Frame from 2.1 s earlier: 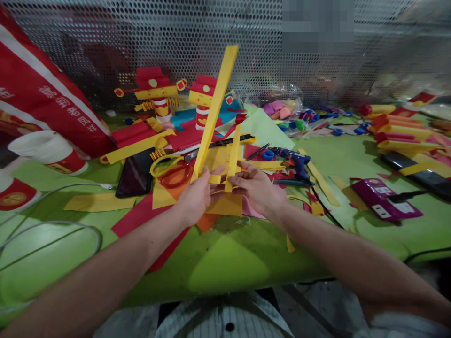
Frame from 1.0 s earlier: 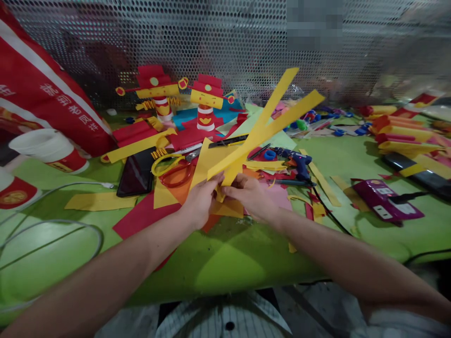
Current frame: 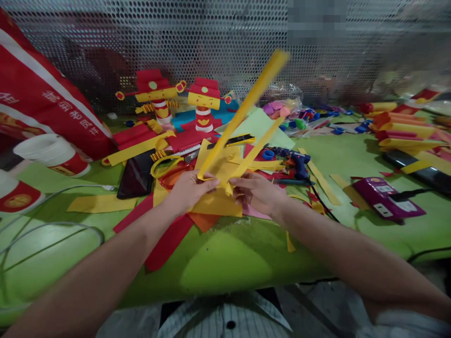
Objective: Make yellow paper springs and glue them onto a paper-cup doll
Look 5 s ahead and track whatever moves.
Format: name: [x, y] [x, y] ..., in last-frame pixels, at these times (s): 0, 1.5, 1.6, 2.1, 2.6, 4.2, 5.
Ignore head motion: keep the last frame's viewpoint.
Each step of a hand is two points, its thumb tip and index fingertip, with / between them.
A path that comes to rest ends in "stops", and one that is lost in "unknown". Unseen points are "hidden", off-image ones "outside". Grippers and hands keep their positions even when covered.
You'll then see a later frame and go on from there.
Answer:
joined yellow paper strips: [220, 180] [225, 175] [227, 177] [228, 181] [227, 183] [205, 167] [205, 166]
blue hot glue gun: [296, 160] [296, 160] [296, 160] [296, 160] [296, 160] [320, 136] [258, 175]
left hand: [222, 183]/[219, 185] [214, 174]/[223, 177] [216, 175]/[226, 178] [225, 181]/[228, 181] [235, 194]/[235, 197] [207, 167]/[215, 170] [207, 165]/[214, 170]
right hand: [226, 183]/[229, 180] [236, 183]/[227, 177] [235, 183]/[226, 175] [236, 178]/[238, 181] [226, 193]/[229, 192] [305, 144]/[313, 151] [249, 192]/[249, 186]

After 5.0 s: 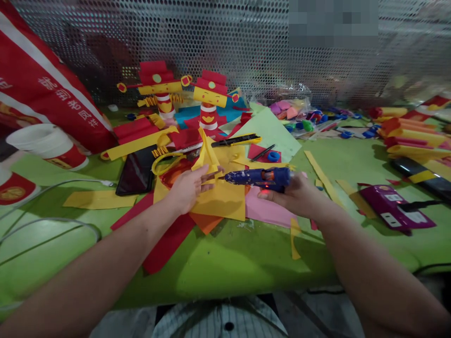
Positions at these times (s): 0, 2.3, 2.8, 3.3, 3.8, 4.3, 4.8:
joined yellow paper strips: [210, 165] [213, 165] [220, 172] [220, 173] [230, 177] stops
blue hot glue gun: [266, 178] [320, 161] stops
left hand: [212, 164]/[219, 170] [215, 168]/[221, 172] [227, 179]/[233, 180] [227, 182]/[232, 185] [232, 184]/[228, 188] [234, 184]/[223, 185] [238, 185]/[228, 181]
right hand: [256, 195]/[254, 188] [321, 144]/[318, 153] [232, 182]/[234, 187] [234, 175]/[236, 184] [237, 176]/[241, 177] [239, 172]/[247, 174] [237, 175]/[241, 176]

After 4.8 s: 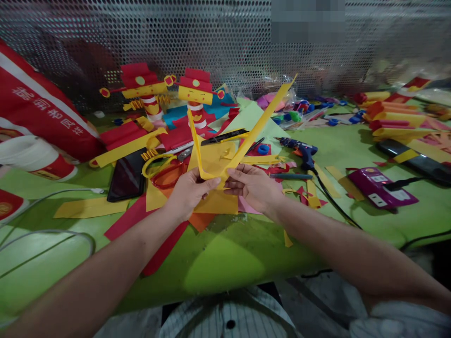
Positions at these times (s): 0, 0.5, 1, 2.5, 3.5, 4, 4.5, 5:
joined yellow paper strips: [219, 177] [218, 177] [218, 178] [213, 182] [218, 183] stops
left hand: [226, 181]/[217, 178] [222, 180]/[216, 177] [222, 179]/[216, 176] [214, 180]/[215, 177] [222, 185]/[222, 179] stops
right hand: [225, 171]/[229, 172] [223, 173]/[227, 173] [219, 181]/[224, 176] [220, 185]/[207, 182] [222, 181]/[221, 185] [221, 187]/[220, 187] [219, 182]/[224, 190] [218, 185]/[223, 190]

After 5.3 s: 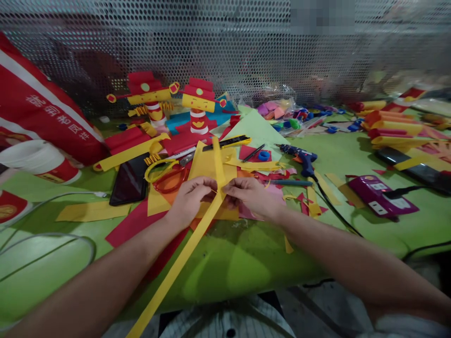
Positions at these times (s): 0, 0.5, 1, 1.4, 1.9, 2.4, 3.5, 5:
joined yellow paper strips: [221, 190] [218, 191] [222, 191] [220, 190] [218, 196] [221, 198] [223, 201] [223, 181]
left hand: [214, 188]/[218, 190] [223, 188]/[217, 187] [219, 190]/[217, 199] [215, 189]/[214, 196] [217, 188]/[214, 198] [223, 202]/[218, 202] [228, 204]/[220, 205] [221, 190]/[224, 197]
right hand: [217, 190]/[225, 196] [217, 191]/[225, 199] [217, 192]/[226, 200] [235, 183]/[238, 193] [215, 196]/[220, 197] [218, 199]/[222, 203] [222, 199]/[225, 203] [216, 186]/[227, 190]

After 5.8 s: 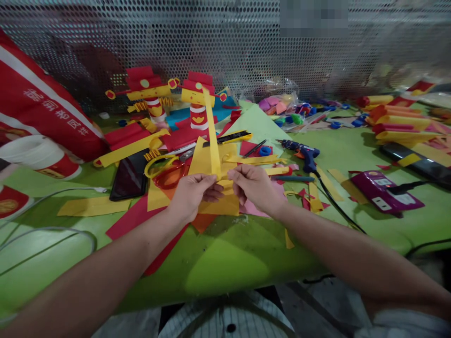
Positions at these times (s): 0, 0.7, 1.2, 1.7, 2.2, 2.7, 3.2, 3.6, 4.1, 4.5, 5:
joined yellow paper strips: [220, 177] [220, 177] [221, 177] [217, 176] [215, 178] [222, 182] [224, 186] [226, 192] [223, 195] stops
left hand: [221, 176]/[218, 186] [222, 178]/[222, 190] [223, 183]/[222, 192] [223, 182]/[224, 188] [214, 173]/[221, 182] [224, 186]/[225, 189] [231, 191]/[229, 192] [230, 196]/[229, 201] [223, 199]/[226, 204] [217, 197]/[223, 201] [217, 196]/[224, 201]
right hand: [223, 172]/[233, 185] [218, 180]/[225, 188] [220, 184]/[226, 186] [225, 182]/[220, 193] [226, 188]/[219, 192] [227, 178]/[222, 179] [222, 183]/[228, 188] [226, 192]/[225, 188] [227, 193]/[226, 193] [220, 197]/[222, 191] [225, 191]/[223, 195]

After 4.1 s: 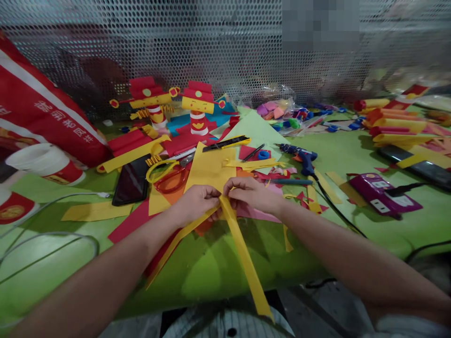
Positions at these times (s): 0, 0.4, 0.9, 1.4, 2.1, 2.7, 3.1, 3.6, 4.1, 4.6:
left hand: [223, 203]/[226, 208] [217, 201]/[223, 205] [217, 200]/[224, 205] [223, 200]/[224, 207] [221, 196]/[219, 209] [218, 193]/[218, 202] [220, 195]/[220, 202] [220, 196]/[218, 205] [221, 189]/[217, 200] [219, 181]/[212, 189]
right hand: [227, 197]/[225, 197] [219, 202]/[221, 195] [224, 196]/[223, 199] [226, 196]/[225, 202] [224, 197]/[225, 200] [226, 196]/[228, 202] [228, 192]/[222, 197] [224, 193]/[225, 200] [227, 194]/[223, 191] [220, 190]/[218, 194]

